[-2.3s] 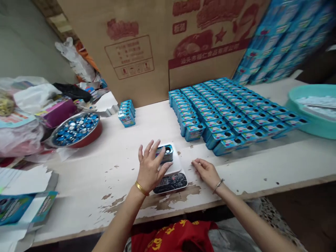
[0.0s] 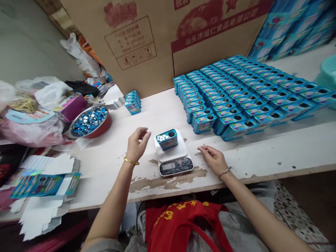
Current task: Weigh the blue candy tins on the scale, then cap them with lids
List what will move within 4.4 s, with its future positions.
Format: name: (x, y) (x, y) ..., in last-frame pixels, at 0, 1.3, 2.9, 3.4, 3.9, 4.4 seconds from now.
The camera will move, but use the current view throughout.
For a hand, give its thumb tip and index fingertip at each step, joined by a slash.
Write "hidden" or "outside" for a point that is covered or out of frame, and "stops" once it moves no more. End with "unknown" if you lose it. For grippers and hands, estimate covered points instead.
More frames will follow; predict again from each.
left hand: (152, 134)/(150, 131) (172, 146)/(169, 132) unknown
right hand: (200, 150)/(198, 150) (172, 127)/(166, 122) outside unknown

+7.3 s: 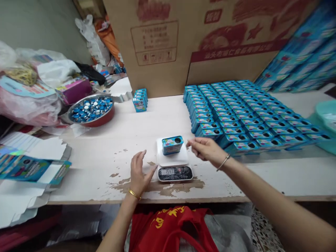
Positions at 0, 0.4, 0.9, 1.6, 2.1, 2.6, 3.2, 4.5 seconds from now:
blue candy tin: (172, 145) (206, 141) (212, 141) stops
blue candy tin: (140, 105) (140, 105) (140, 105) (156, 119) (173, 143) (174, 144) (174, 144) (177, 142)
handful of white candies: hidden hidden hidden hidden (221, 175) (217, 168) (209, 171) (187, 160)
left hand: (155, 164)/(147, 151) (207, 146)/(206, 135) (176, 112)/(170, 100) (159, 118)/(156, 118) (178, 142)/(173, 132) (162, 176)/(163, 170) (197, 191)/(196, 192) (176, 154)/(186, 153)
right hand: (186, 141)/(186, 147) (207, 160)/(203, 167) (207, 172)/(202, 171) (208, 170)/(203, 169) (216, 164)/(214, 166) (213, 163)/(214, 160) (205, 162)/(204, 162) (186, 149)/(186, 147)

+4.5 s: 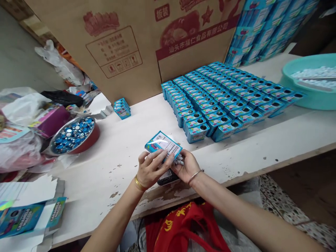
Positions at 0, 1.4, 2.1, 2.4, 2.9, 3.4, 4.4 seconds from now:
handful of white candies: (179, 161) (189, 159) (207, 174) (206, 171) (196, 167) (193, 168) (186, 158)
left hand: (166, 160)/(174, 156) (163, 154)/(159, 145) (211, 185)/(211, 179) (211, 179)/(210, 176) (161, 157)/(152, 149) (188, 168)/(191, 163) (167, 139)/(169, 141)
right hand: (176, 150)/(174, 149) (186, 151)/(184, 151) (205, 170)/(199, 164) (207, 169)/(201, 163) (194, 160)/(189, 155) (189, 158)/(185, 152) (185, 150)/(180, 146)

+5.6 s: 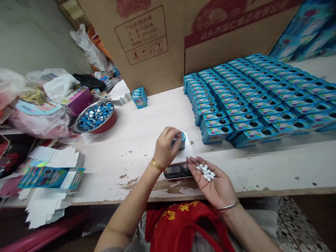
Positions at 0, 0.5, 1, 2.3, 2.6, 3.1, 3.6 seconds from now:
handful of white candies: (206, 172) (208, 172) (216, 174) (203, 174) (203, 169) (222, 169) (220, 170)
left hand: (181, 137)/(182, 136) (180, 139)/(179, 134) (169, 137)/(168, 126) (202, 167)/(202, 167) (182, 142)/(181, 134) (168, 137)/(167, 128) (172, 144)/(166, 126)
right hand: (204, 164)/(199, 158) (207, 165)/(202, 158) (214, 166)/(207, 157) (201, 160)/(197, 157) (205, 157)/(195, 154) (224, 158)/(214, 152) (223, 159)/(212, 153)

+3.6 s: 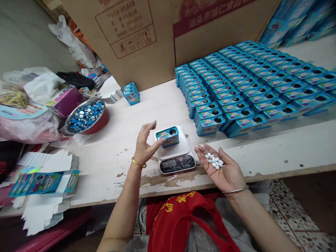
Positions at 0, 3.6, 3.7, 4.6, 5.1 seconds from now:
blue candy tin: (167, 137) (214, 133) stops
blue candy tin: (132, 97) (137, 141) (138, 141) (169, 137) (169, 137)
pair of blue candy tins: (130, 89) (138, 131) stops
handful of white candies: (214, 161) hidden hidden (208, 176) (212, 183)
left hand: (165, 140)/(158, 122) (142, 146)/(136, 130) (140, 145)/(138, 139) (199, 168)/(198, 156) (209, 185)/(209, 181)

